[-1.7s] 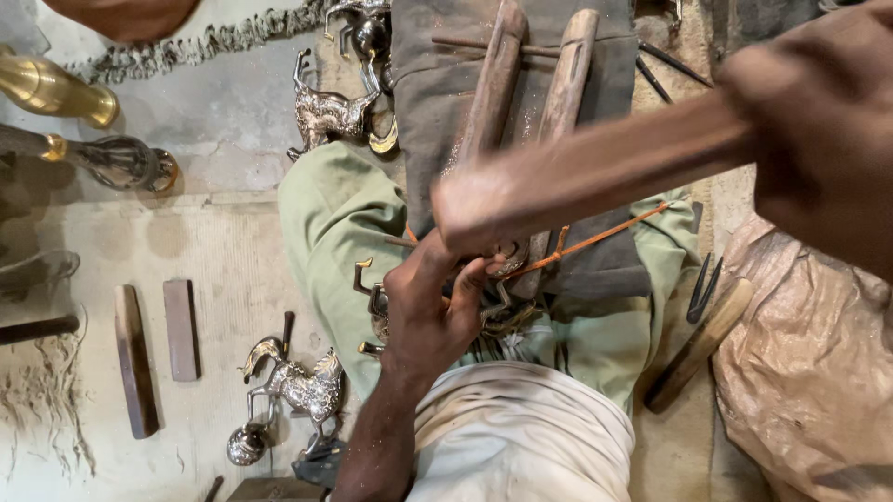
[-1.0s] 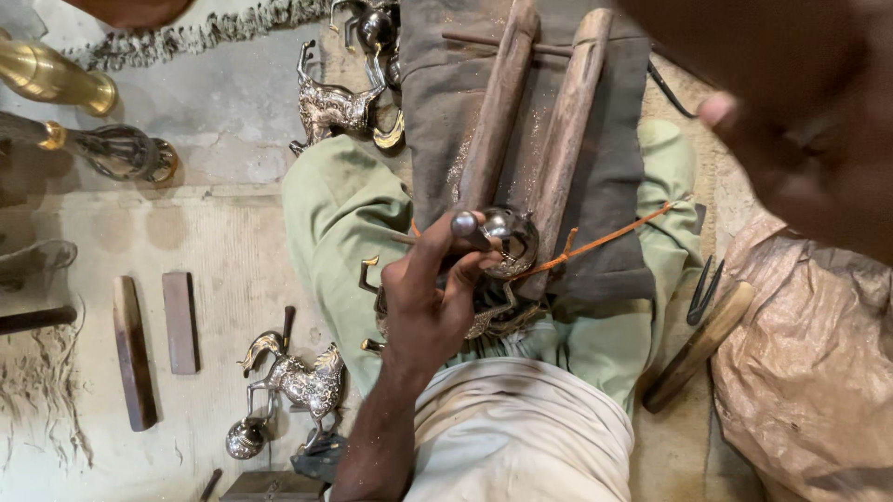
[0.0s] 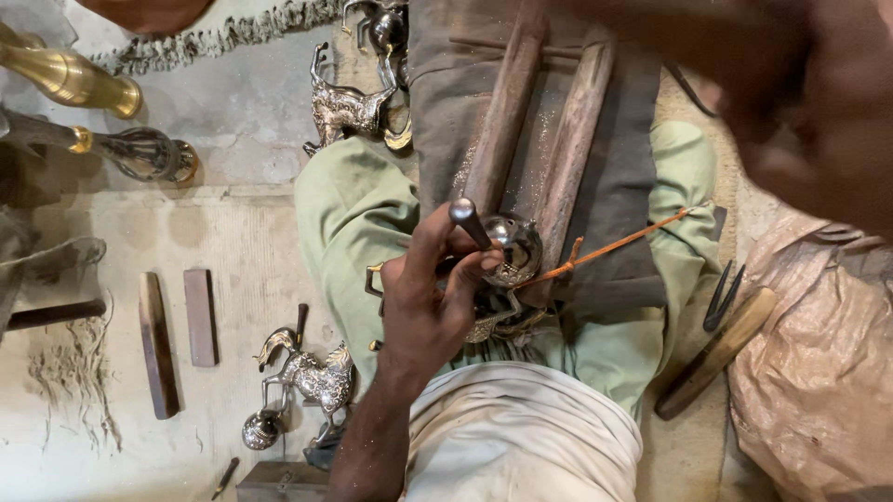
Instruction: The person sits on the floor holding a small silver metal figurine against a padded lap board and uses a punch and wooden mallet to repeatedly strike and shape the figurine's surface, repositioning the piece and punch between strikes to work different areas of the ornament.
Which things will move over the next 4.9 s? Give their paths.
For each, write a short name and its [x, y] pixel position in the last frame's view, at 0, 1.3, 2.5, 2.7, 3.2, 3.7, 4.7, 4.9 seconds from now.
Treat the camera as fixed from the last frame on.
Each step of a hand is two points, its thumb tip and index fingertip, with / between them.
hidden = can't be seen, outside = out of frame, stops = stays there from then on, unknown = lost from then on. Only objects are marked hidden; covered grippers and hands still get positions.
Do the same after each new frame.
wooden mallet stick: [712, 35] [635, 143] [626, 57] [647, 118] [618, 77] [626, 25] [624, 115] [626, 124]
dark metal punch: [476, 230] [480, 239] [469, 224] [462, 225] [461, 209] [458, 210] [466, 221] [468, 226]
left hand: [481, 251]/[462, 199] [485, 255]/[473, 206] [477, 254]/[472, 202] [480, 250]/[457, 189] [482, 248]/[457, 182] [478, 244]/[454, 180] [480, 251]/[469, 197] [479, 255]/[470, 201]
right hand: [746, 120]/[675, 56] [775, 135]/[733, 78] [730, 124]/[716, 59] [753, 126]/[720, 68] [702, 107]/[679, 43] [726, 119]/[697, 75] [757, 113]/[713, 77] [759, 111]/[716, 72]

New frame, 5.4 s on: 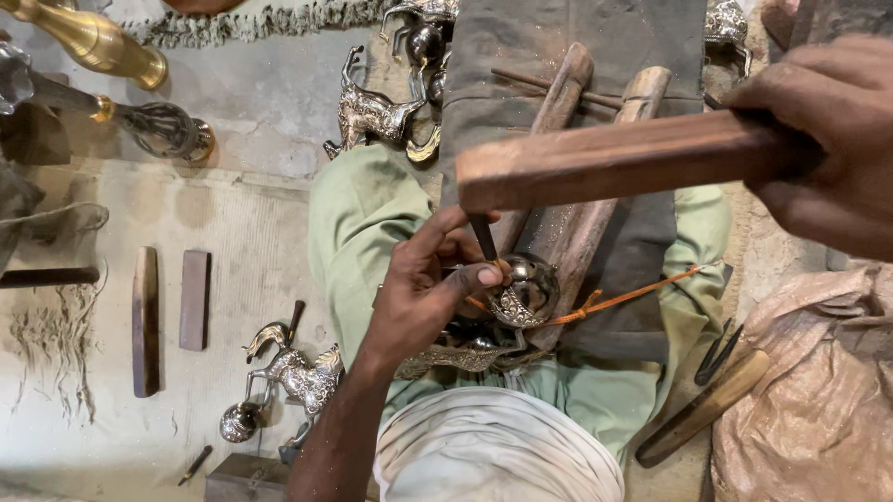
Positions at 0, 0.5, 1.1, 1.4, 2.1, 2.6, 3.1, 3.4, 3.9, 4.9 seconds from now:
wooden mallet stick: [642, 158] [633, 135] [702, 39] [641, 135] [666, 117] [695, 54] [623, 258] [614, 261] [583, 228] [657, 117]
dark metal punch: [484, 240] [485, 235] [495, 224] [495, 222] [501, 222] [507, 228] [401, 242] [387, 283] [452, 380] [497, 264]
silver horse figurine with ball: [488, 336] [488, 336] [488, 336] [488, 336] [488, 336] [488, 336] [482, 334] [478, 340] [494, 335] [461, 367]
left hand: [497, 274]/[491, 210] [495, 273]/[485, 210] [503, 265]/[498, 205] [503, 262]/[497, 202] [505, 265]/[497, 196] [508, 269]/[501, 201] [423, 262]/[405, 216] [405, 322]/[401, 264] [464, 412]/[457, 355] [503, 307]/[509, 247]
right hand: [758, 170]/[733, 98] [765, 141]/[728, 78] [748, 126]/[735, 82] [749, 140]/[734, 91] [756, 143]/[764, 86] [765, 153]/[751, 107] [608, 343]/[605, 274] [594, 344]/[596, 287] [547, 322]/[555, 254] [731, 231]/[729, 147]

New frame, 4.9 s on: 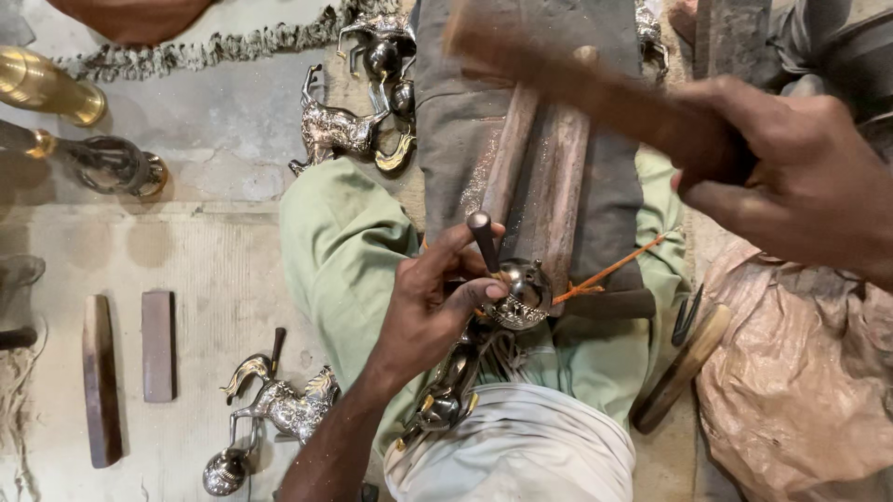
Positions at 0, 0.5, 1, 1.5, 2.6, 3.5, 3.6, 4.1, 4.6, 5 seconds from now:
wooden mallet stick: [607, 100] [604, 144] [593, 111] [615, 153] [620, 161] [683, 149] [803, 85] [709, 157] [682, 206] [638, 186]
dark metal punch: [487, 248] [482, 254] [483, 245] [488, 240] [500, 243] [539, 249] [539, 250] [538, 251] [533, 253] [489, 261]
left hand: [498, 288]/[496, 230] [495, 295]/[484, 232] [495, 284]/[490, 226] [496, 279]/[488, 216] [499, 280]/[498, 213] [520, 286]/[549, 222] [519, 284]/[549, 220] [518, 281]/[545, 219] [518, 278]/[537, 219] [489, 289]/[486, 234]
right hand: [684, 190]/[670, 119] [709, 163]/[673, 93] [690, 156]/[691, 103] [702, 160]/[684, 101] [732, 158]/[704, 100] [718, 207]/[745, 166] [727, 217]/[738, 181] [779, 233]/[770, 196] [776, 236]/[756, 186] [735, 205]/[716, 143]

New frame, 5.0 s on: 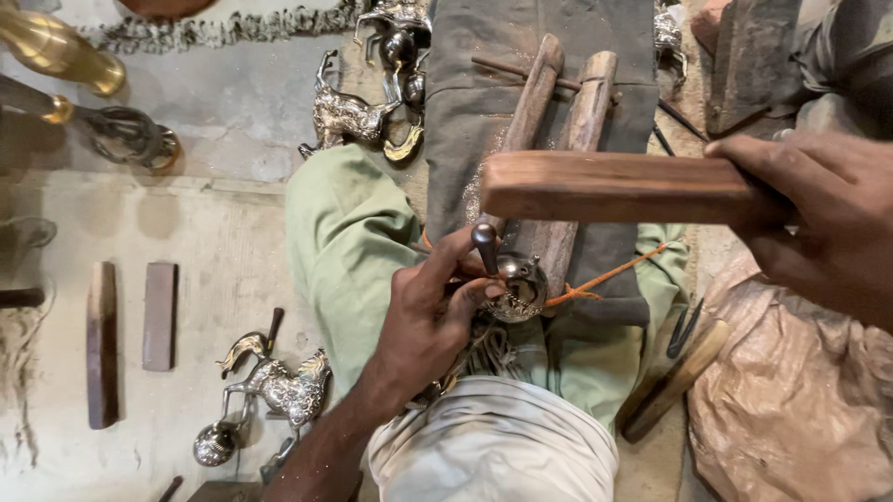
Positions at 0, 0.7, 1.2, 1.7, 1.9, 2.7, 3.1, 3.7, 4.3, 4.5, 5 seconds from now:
wooden mallet stick: [642, 190] [612, 59] [696, 61] [597, 159] [595, 164] [621, 155] [622, 182] [599, 204] [620, 176] [599, 172] [618, 167]
dark metal punch: [488, 254] [472, 260] [473, 249] [475, 250] [477, 252] [485, 250] [489, 264] [479, 296] [474, 278] [474, 274] [476, 269]
left hand: [486, 282]/[487, 227] [481, 287]/[469, 237] [489, 283]/[470, 221] [490, 283]/[473, 222] [492, 284]/[473, 223] [482, 285]/[480, 223] [483, 287]/[480, 233] [478, 300]/[478, 275] [483, 297]/[465, 248] stops
right hand: [738, 215]/[722, 151] [717, 139]/[689, 92] [711, 139]/[711, 65] [713, 147]/[687, 80] [707, 160]/[691, 84] [722, 165]/[705, 83] [745, 179]/[707, 121] [732, 165]/[707, 101] [725, 151]/[710, 85] [701, 143]/[699, 90] [724, 156]/[710, 88]

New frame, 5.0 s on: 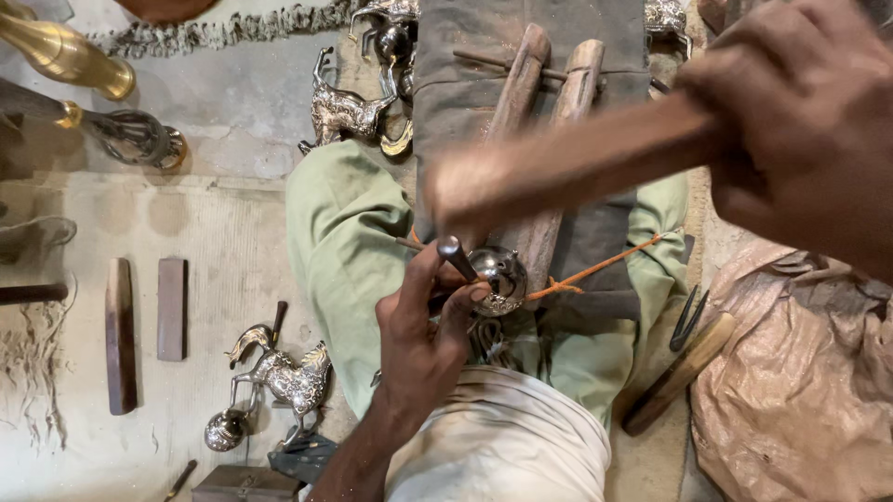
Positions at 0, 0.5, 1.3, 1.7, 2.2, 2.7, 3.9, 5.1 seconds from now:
wooden mallet stick: [600, 160] [628, 91] [611, 191] [567, 219] [543, 215] [539, 179] [655, 170] [666, 220]
dark metal punch: [462, 264] [467, 265] [477, 274] [372, 295] [425, 312] hidden [487, 219] [502, 229]
silver horse figurine with ball: [484, 310] [484, 310] [484, 310] [432, 348] [412, 385] [416, 346] [461, 362] [461, 362]
left hand: [468, 286]/[451, 239] [471, 287]/[457, 234] [465, 292]/[464, 243] [384, 314]/[403, 299] [410, 344]/[451, 353] [524, 360]/[496, 330] [492, 256]/[496, 200] [494, 268]/[524, 211]
right hand: [707, 147]/[687, 78] [724, 158]/[684, 92] [744, 176]/[705, 120] [555, 317]/[564, 245] [514, 282]/[541, 227] [523, 247]/[529, 172] [680, 228]/[720, 163] [680, 273]/[706, 216]

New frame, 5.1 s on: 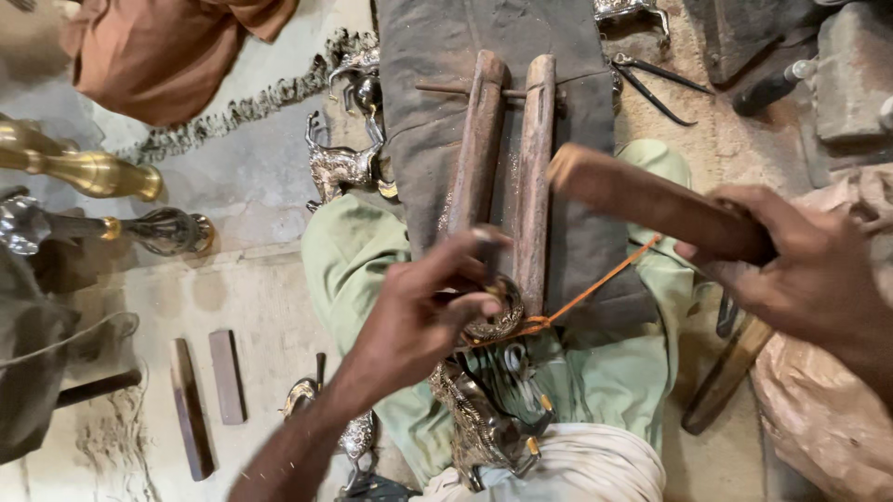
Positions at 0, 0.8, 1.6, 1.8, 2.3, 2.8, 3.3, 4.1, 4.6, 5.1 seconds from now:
wooden mallet stick: [667, 209] [656, 234] [573, 234] [562, 202] [606, 202] [768, 228] [791, 134] [591, 183] [565, 71] [608, 183]
dark metal punch: [488, 261] [539, 283] [477, 294] [462, 296] [475, 273] [559, 297] [512, 287] [462, 304] [457, 280] [504, 272]
left hand: [490, 300]/[505, 239] [501, 307]/[547, 258] [476, 322]/[466, 292] [479, 317]/[462, 278] [489, 306]/[487, 253] [512, 322]/[566, 274] [491, 311]/[521, 263] [480, 321]/[463, 282] [477, 307]/[452, 257] [491, 302]/[507, 258]
right hand: [695, 262]/[708, 197] [713, 278]/[728, 239] [700, 189]/[643, 149] [666, 182]/[634, 135] [718, 198]/[687, 148] [680, 266]/[702, 254] [712, 230]/[733, 204] [709, 184]/[648, 121] [678, 152]/[636, 99] [699, 197]/[680, 145]

